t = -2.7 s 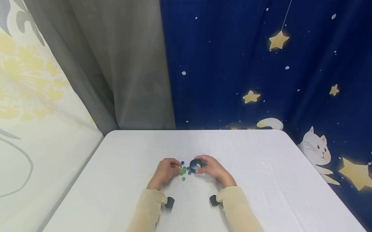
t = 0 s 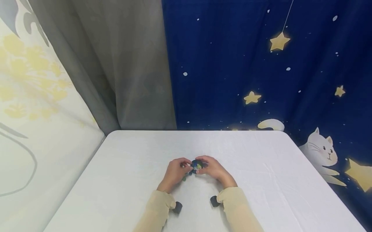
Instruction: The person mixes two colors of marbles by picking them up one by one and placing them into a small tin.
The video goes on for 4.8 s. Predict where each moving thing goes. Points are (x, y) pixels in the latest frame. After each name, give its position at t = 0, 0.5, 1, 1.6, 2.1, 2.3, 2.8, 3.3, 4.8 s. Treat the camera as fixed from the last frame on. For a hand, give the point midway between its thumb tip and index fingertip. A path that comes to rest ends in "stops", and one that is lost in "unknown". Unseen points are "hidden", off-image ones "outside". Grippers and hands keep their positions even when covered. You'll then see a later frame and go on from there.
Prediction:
blue glass marble: (181, 165) (181, 165) (181, 165) (181, 165) (181, 165) (181, 165) (181, 165) (181, 165) (189, 165)
left hand: (188, 166) (186, 165) (181, 164) (178, 166) (177, 166) (177, 166) (176, 168) (176, 168) (185, 165)

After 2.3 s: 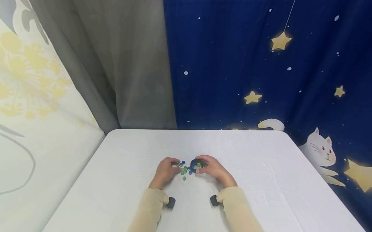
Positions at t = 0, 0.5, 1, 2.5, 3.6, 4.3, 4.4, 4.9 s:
blue glass marble: (181, 164) (181, 164) (181, 165) (189, 164) (194, 166) hidden hidden hidden
left hand: (177, 166) (176, 168) (176, 167) (185, 165) (188, 166) (183, 168) (183, 169) (181, 172)

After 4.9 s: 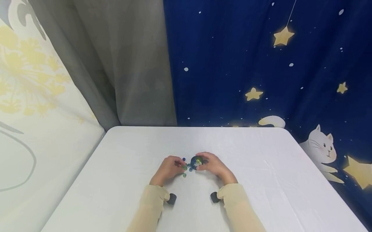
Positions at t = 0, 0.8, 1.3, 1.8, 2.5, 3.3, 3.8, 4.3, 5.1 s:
green glass marble: hidden (183, 169) (184, 166) (186, 164) (190, 162) (195, 163) hidden hidden hidden
left hand: (181, 169) (179, 169) (179, 167) (181, 163) (186, 163) (189, 163) (188, 166) (185, 168) (182, 172)

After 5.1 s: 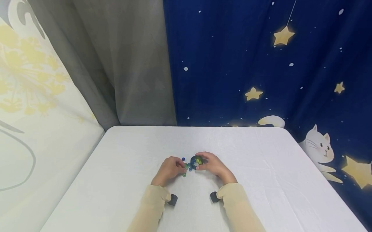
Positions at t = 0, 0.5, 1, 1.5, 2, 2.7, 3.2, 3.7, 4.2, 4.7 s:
green glass marble: (186, 168) (187, 168) (188, 166) (190, 164) (195, 163) hidden hidden hidden hidden hidden
left hand: (182, 170) (182, 171) (182, 167) (185, 164) (189, 163) (189, 164) (186, 168) (183, 175) stops

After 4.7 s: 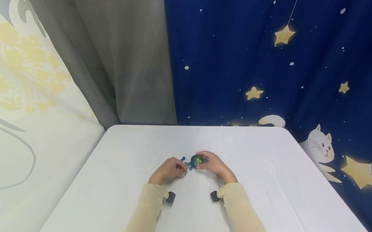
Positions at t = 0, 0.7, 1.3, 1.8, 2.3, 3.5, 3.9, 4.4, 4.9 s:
green glass marble: (185, 173) (187, 168) (192, 163) (196, 163) hidden hidden hidden hidden hidden
left hand: (182, 175) (182, 169) (187, 163) (190, 164) (187, 165) (184, 168) (185, 168) (185, 168) (184, 165)

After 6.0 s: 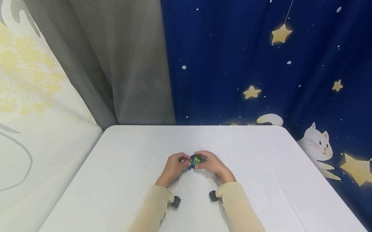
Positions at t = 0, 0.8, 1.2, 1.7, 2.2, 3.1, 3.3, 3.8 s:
left hand: (187, 162) (186, 169) (186, 170) (186, 171) (185, 170) (184, 166) (185, 165) (187, 164)

